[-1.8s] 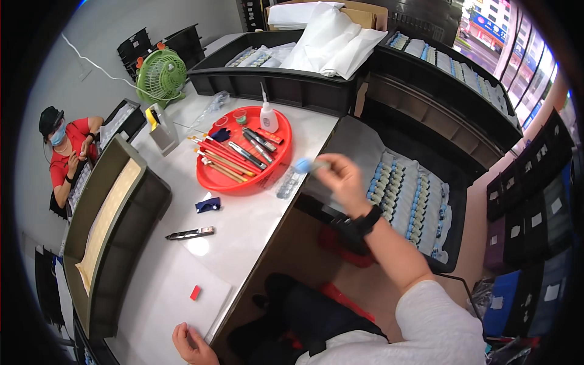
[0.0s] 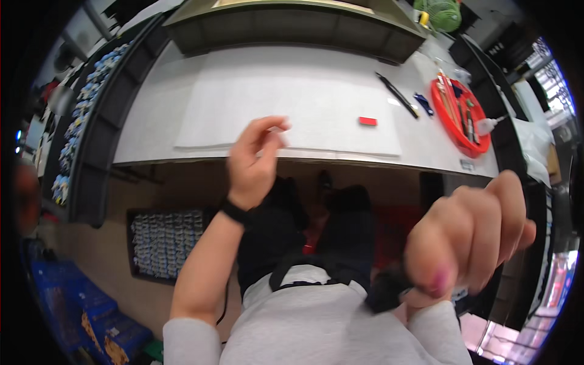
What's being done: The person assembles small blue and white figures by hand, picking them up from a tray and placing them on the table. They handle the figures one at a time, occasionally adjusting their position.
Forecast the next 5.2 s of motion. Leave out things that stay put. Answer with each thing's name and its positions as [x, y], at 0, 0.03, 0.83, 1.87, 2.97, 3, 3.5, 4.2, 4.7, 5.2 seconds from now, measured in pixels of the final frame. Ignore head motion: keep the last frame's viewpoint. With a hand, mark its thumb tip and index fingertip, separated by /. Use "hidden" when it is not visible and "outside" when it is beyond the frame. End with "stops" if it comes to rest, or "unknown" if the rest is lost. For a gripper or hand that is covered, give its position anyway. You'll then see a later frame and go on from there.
olive green bin with yellow liner: [297, 23] [297, 23] [297, 23] [297, 23] [282, 10] [281, 9] outside [87, 63] [90, 62] [96, 62]
left hand: [271, 141]/[277, 126] [257, 147]/[261, 131] [233, 211]/[234, 203] [165, 255]/[161, 252] [226, 28]/[199, 54] [226, 24]/[197, 51] [125, 9]/[117, 23] [39, 133]/[42, 140] [149, 343]/[151, 345] [204, 356]/[204, 354]
right hand: [528, 202]/[495, 211] [533, 236]/[497, 246] unknown

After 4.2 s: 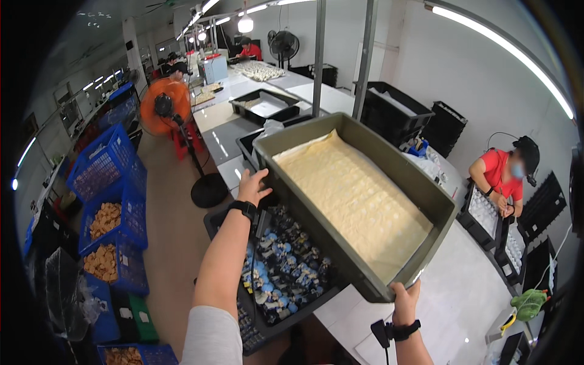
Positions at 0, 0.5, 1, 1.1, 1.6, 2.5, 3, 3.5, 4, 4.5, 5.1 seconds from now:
olive green bin with yellow liner: [354, 203] [354, 196] [354, 195] [351, 191] [254, 153] stops
dark gray tray with rows of figures: [244, 307] [244, 307] [244, 307] [244, 307] [244, 307] [244, 307] [244, 307] [242, 298] [260, 309] [249, 302] [252, 302]
left hand: [263, 172]/[256, 170] [181, 340]/[179, 340] outside outside outside [178, 326]/[178, 322] [176, 298]/[178, 297] [215, 272]/[214, 266] [226, 270]/[224, 269] [210, 273]/[212, 269] [218, 266]/[220, 262]
right hand: [396, 285]/[406, 271] [379, 261]/[395, 249] [383, 253]/[391, 242] [384, 247]/[390, 238] [343, 335]/[345, 327] outside outside [296, 350]/[299, 354] [291, 342]/[294, 344] [285, 342]/[289, 341] [278, 342]/[282, 342]

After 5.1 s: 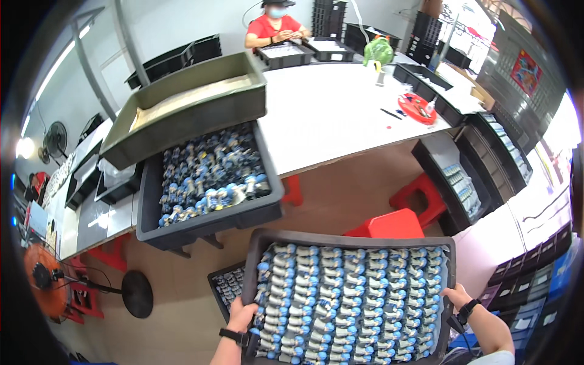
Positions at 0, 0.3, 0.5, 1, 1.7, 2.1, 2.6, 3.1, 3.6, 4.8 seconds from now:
dark gray tray with rows of figures: [349, 303] [357, 297] [386, 294] [406, 295] [393, 200] [363, 147] [355, 117] [326, 86] [312, 90] [321, 89]
left hand: [253, 307]/[250, 299] [282, 263]/[282, 250] [335, 246]/[334, 236] [396, 239]/[395, 233] [333, 139]/[333, 135] [284, 113]/[283, 111] [282, 101]/[280, 101] [261, 98]/[259, 101] [252, 110]/[252, 114] [341, 160]/[338, 143]
right hand: [440, 295]/[440, 291] [428, 346]/[434, 337] [433, 363]/[438, 358] outside [457, 283]/[460, 284] [455, 201]/[456, 199] [442, 143]/[445, 145] [396, 72]/[398, 77] [369, 67]/[377, 71] [397, 135]/[402, 127]

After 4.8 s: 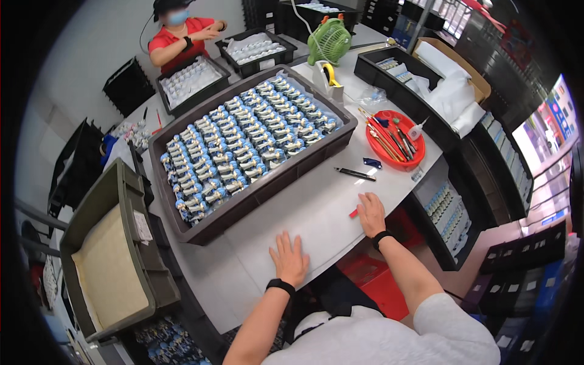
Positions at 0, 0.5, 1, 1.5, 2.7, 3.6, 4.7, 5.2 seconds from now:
left hand: [305, 256]/[295, 235] [310, 288]/[299, 263] [309, 288]/[302, 263] [306, 287]/[301, 262] [306, 275]/[300, 267] [283, 275]/[282, 270] [298, 278]/[293, 272] [326, 134]/[320, 119]
right hand: [358, 209]/[362, 196] [356, 212]/[359, 199] [358, 211]/[360, 198] [359, 212]/[361, 198] [358, 215]/[361, 200] [380, 186]/[382, 174] [385, 205]/[382, 193] [368, 209]/[366, 200]

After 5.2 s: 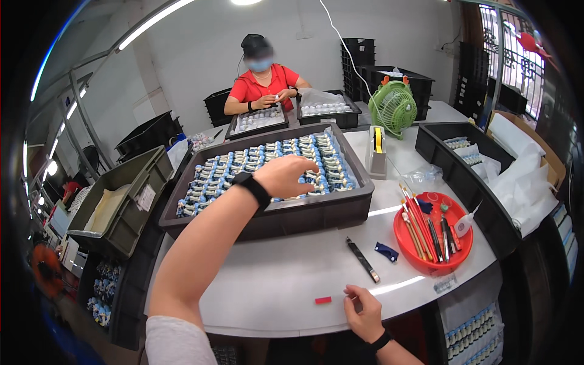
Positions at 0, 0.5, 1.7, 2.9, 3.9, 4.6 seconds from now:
bunch of blue and white figures: [343, 182] [345, 186] [349, 185] [290, 259] [286, 254] [286, 254]
left hand: [313, 190]/[317, 172] [340, 200]/[346, 177] [352, 202]/[357, 180] [286, 284]/[301, 255] [313, 205]/[326, 188] [309, 203]/[327, 184]
right hand: [348, 300]/[350, 288] [346, 306]/[345, 298] [347, 304]/[344, 298] [341, 307]/[342, 296] [343, 307]/[343, 299] [340, 309]/[339, 301]

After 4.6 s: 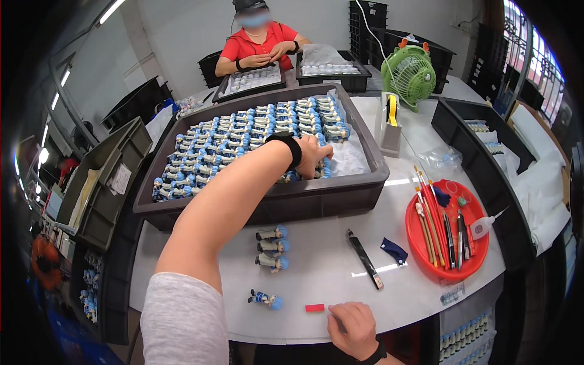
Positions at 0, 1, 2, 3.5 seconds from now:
bunch of blue and white figures: [321, 162] [231, 272] [233, 264] [233, 264]
left hand: [305, 180]/[327, 157] [221, 290]/[240, 258] [282, 171]/[295, 146] [271, 192]/[296, 174]

